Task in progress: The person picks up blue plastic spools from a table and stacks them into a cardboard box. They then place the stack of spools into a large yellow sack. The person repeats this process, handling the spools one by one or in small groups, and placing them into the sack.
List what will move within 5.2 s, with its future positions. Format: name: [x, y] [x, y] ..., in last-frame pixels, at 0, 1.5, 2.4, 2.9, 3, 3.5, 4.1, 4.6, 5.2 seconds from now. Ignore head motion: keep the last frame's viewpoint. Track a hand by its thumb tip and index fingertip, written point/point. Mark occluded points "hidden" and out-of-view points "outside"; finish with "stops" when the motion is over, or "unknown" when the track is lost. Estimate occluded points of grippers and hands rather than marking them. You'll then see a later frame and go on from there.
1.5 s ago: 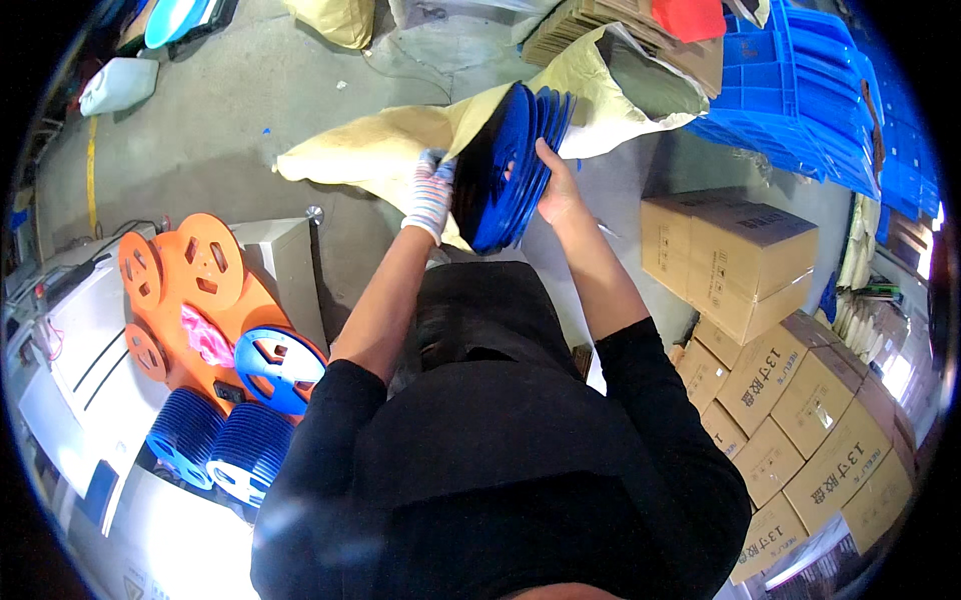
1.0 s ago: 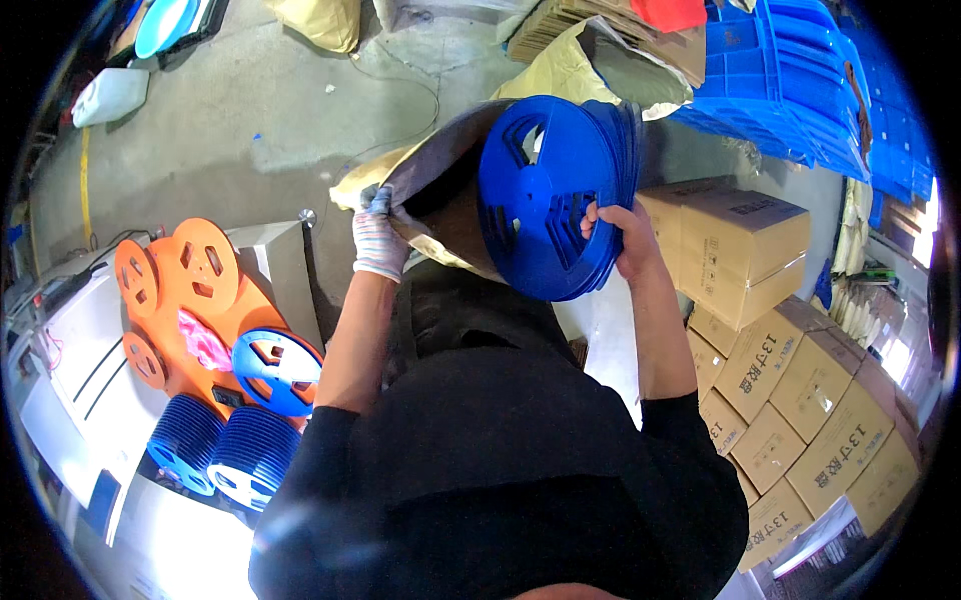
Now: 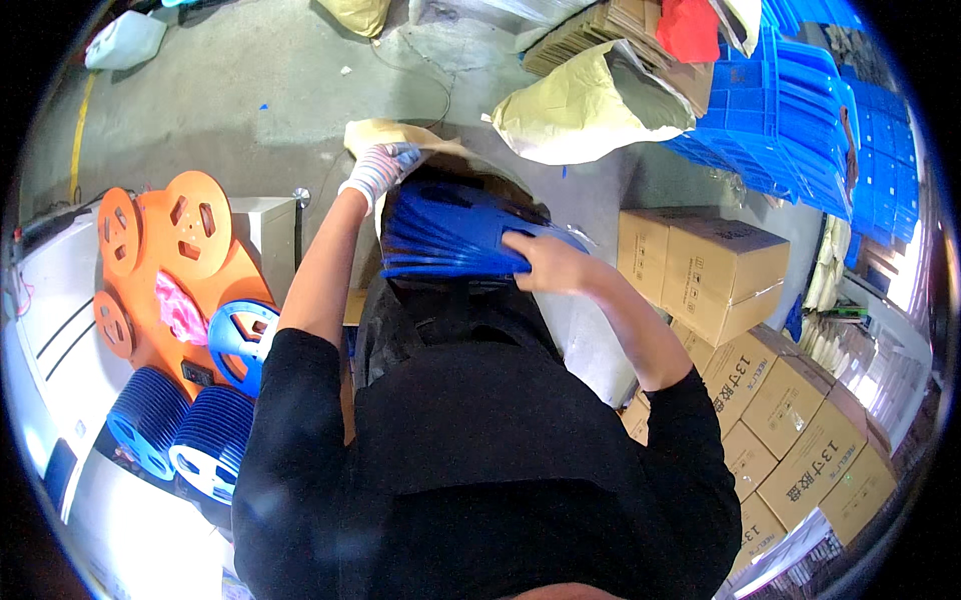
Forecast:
large yellow sack: [428, 154] [418, 154] [409, 127] [424, 123] [423, 126] [432, 132] [430, 123] [469, 151] [545, 178]
stack of blue plastic spools: [466, 235] [460, 158] [443, 106] hidden hidden hidden hidden hidden hidden
left hand: [412, 159]/[420, 152] [393, 237]/[363, 234] [384, 192]/[374, 187] [384, 166]/[379, 159] [383, 164]/[377, 157] [394, 186]/[381, 170] [401, 168]/[384, 150] [481, 145]/[464, 119] [424, 214]/[410, 234]
right hand: [521, 280]/[510, 248] [448, 151]/[448, 127] [423, 146]/[416, 126] [420, 156]/[412, 143] [429, 159]/[420, 147] [451, 144]/[441, 131] [451, 115]/[442, 104] [471, 116]/[457, 102] [513, 165]/[503, 149]

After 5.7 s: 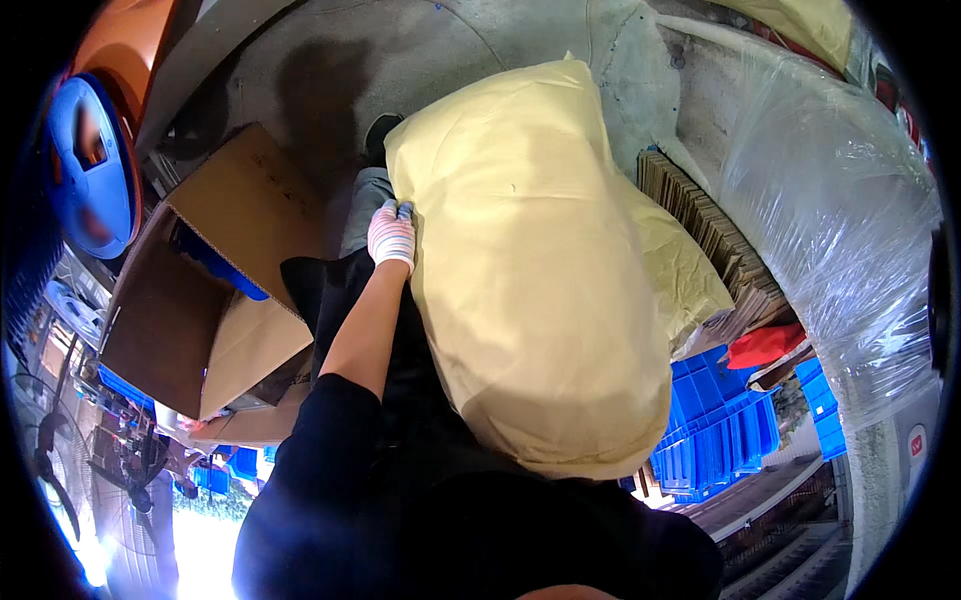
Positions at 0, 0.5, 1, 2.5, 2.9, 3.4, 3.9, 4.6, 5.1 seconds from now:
large yellow sack: [533, 262] [525, 241] [525, 228] [594, 155] [637, 100] stops
stack of blue plastic spools: hidden hidden hidden [676, 214] [735, 155] hidden hidden hidden hidden
blue plastic spool: [90, 165] [90, 165] [90, 165] [90, 165] [90, 165] [90, 165] [90, 165] [60, 214] hidden
left hand: [406, 203]/[393, 204] [440, 232]/[418, 206] [504, 364]/[530, 332] [633, 240]/[631, 240] [609, 223]/[608, 175] [298, 329]/[288, 311] [348, 348]/[344, 332] [346, 335]/[348, 320] [223, 292]/[226, 273]
right hand: [537, 296]/[551, 269] [507, 279]/[524, 256] [497, 280]/[515, 256] [741, 250]/[755, 236] [720, 221]/[754, 195] [570, 209]/[572, 183] [264, 54]/[260, 16] [136, 124]/[119, 138] unknown

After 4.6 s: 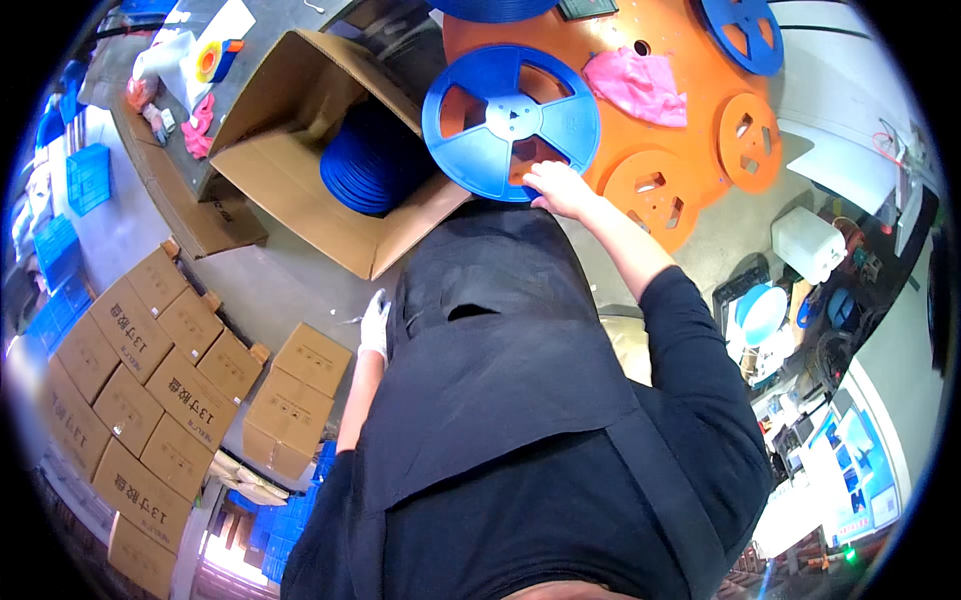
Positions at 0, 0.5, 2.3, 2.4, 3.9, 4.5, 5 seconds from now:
blue plastic spool: [510, 120] [536, 134] [521, 145] [518, 144] [286, 192] [330, 171] [330, 183]
left hand: [393, 299]/[385, 288] [396, 211]/[396, 198] [392, 214]/[392, 201] [391, 213]/[391, 199] [305, 221]/[345, 181] [351, 176]/[378, 161] [369, 192]/[360, 200]
right hand: [537, 203]/[533, 184] [524, 259]/[530, 232] [667, 213]/[649, 207] [666, 210]/[648, 204] [547, 159]/[536, 144] [492, 192]/[489, 188] [439, 181]/[441, 176]

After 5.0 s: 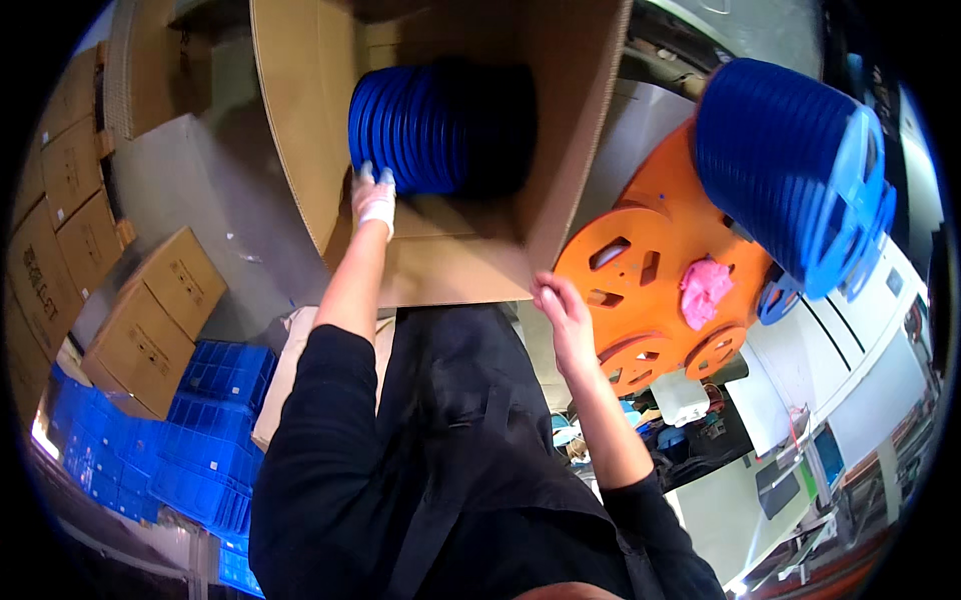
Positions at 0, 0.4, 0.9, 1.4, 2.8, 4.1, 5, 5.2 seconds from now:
blue plastic spool: [362, 124] [359, 122] [363, 126] [363, 126] [408, 123] hidden hidden hidden
row of blue plastic spools: [443, 129] [444, 126] [456, 123] [455, 130] [473, 125] [548, 199] hidden hidden
stack of blue plastic spools: hidden hidden hidden hidden hidden [689, 292] [600, 371] [624, 360]
blue plastic spool: hidden hidden hidden hidden hidden [855, 225] [799, 424] [784, 475]
left hand: [391, 165]/[368, 159] [401, 148]/[367, 137] [460, 164]/[460, 133] [483, 202]/[478, 185] [450, 176]/[415, 157] [569, 342]/[577, 318] [610, 407]/[599, 349] [592, 449]/[583, 361]
right hand: [543, 290]/[540, 274] [470, 152]/[486, 121] [491, 182]/[503, 152] [442, 155]/[446, 113] [471, 204]/[471, 176] [577, 408]/[604, 381] [629, 452]/[658, 369] [621, 478]/[668, 386]

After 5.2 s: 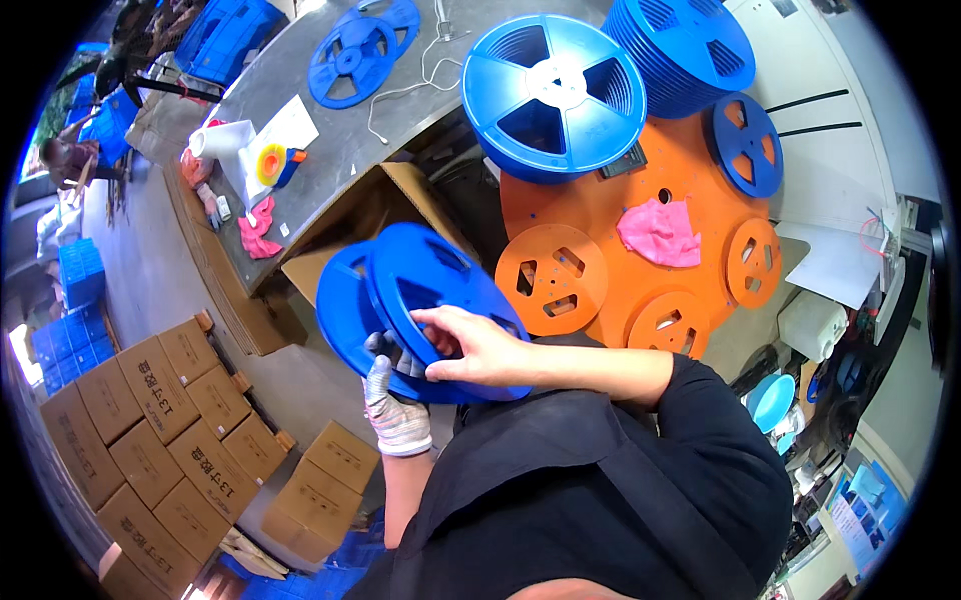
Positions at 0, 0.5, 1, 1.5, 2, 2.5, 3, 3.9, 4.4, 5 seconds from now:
stack of blue plastic spools: [383, 322] [435, 313] [438, 297] [422, 330] [436, 336] [431, 305] [446, 320] [445, 315] [445, 311] [455, 311]
blue plastic spool: [554, 90] [559, 89] [454, 287] hidden hidden hidden hidden hidden hidden hidden
blue plastic spool: hidden hidden [543, 122] [524, 140] [445, 322] hidden hidden hidden hidden hidden
blue plastic spool: hidden hidden hidden hidden [553, 95] [442, 300] [454, 315] hidden hidden hidden
blue plastic spool: hidden hidden hidden hidden hidden [553, 100] [532, 128] [459, 295] hidden hidden
blue plastic spool: hidden hidden hidden hidden hidden hidden hidden [545, 112] [539, 126] [464, 303]
left hand: [382, 357]/[383, 333] [405, 362]/[403, 340] [422, 338]/[409, 323] [412, 368]/[405, 355] [396, 377]/[396, 357] [421, 356]/[422, 327] [420, 378]/[422, 343] [436, 383]/[430, 350] [439, 379]/[433, 347] [430, 381]/[424, 347]
right hand: [431, 376]/[411, 320] [521, 170]/[528, 145] [453, 340]/[443, 318] [498, 230]/[492, 208] [519, 169]/[523, 144] [456, 377]/[448, 346] [501, 204]/[507, 183] [527, 187]/[529, 170] [524, 215]/[526, 193] [520, 173]/[526, 145]

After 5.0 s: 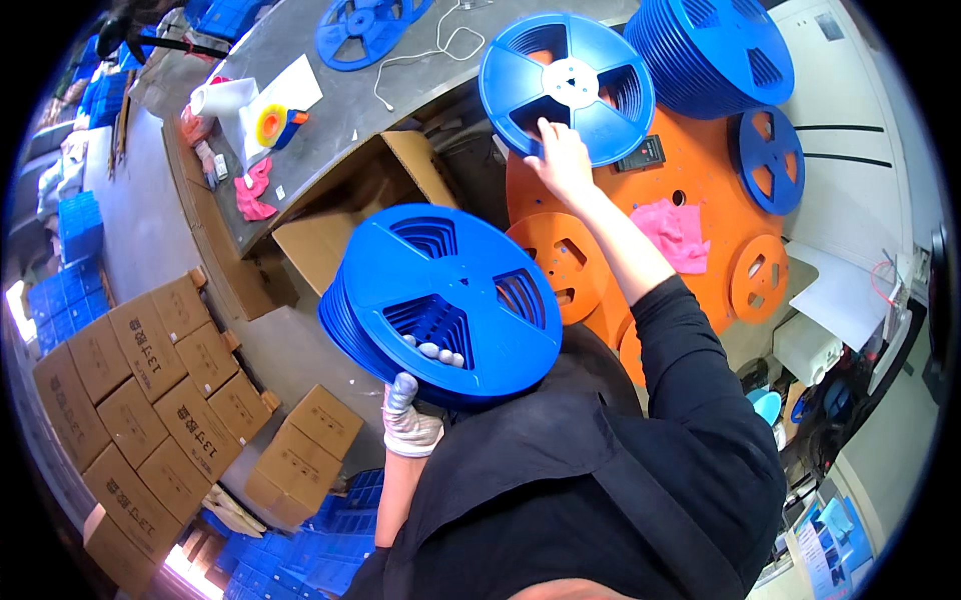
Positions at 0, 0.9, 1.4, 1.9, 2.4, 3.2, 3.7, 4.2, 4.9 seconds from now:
stack of blue plastic spools: [443, 304] [433, 305] [442, 300] [442, 301] [446, 300] [439, 317] [401, 422] [380, 509] [401, 573]
blue plastic spool: [568, 87] [542, 117] [456, 289] hidden hidden hidden hidden hidden hidden
blue plastic spool: hidden hidden [556, 90] [557, 102] [545, 112] [429, 321] hidden hidden hidden
left hand: [410, 379]/[408, 339] [422, 384]/[416, 340] [423, 373]/[418, 335] [431, 386]/[428, 341] [436, 387]/[432, 343] [437, 386]/[435, 343] [469, 445]/[445, 410] [412, 508]/[412, 497] [494, 527]/[497, 522]
right hand: [529, 157]/[538, 128] [529, 210]/[532, 187] [468, 273]/[466, 255] [534, 178]/[536, 157] [528, 198]/[529, 175] [504, 198]/[503, 168] [438, 435]/[439, 406] [392, 530]/[393, 505] [379, 574]/[384, 570]

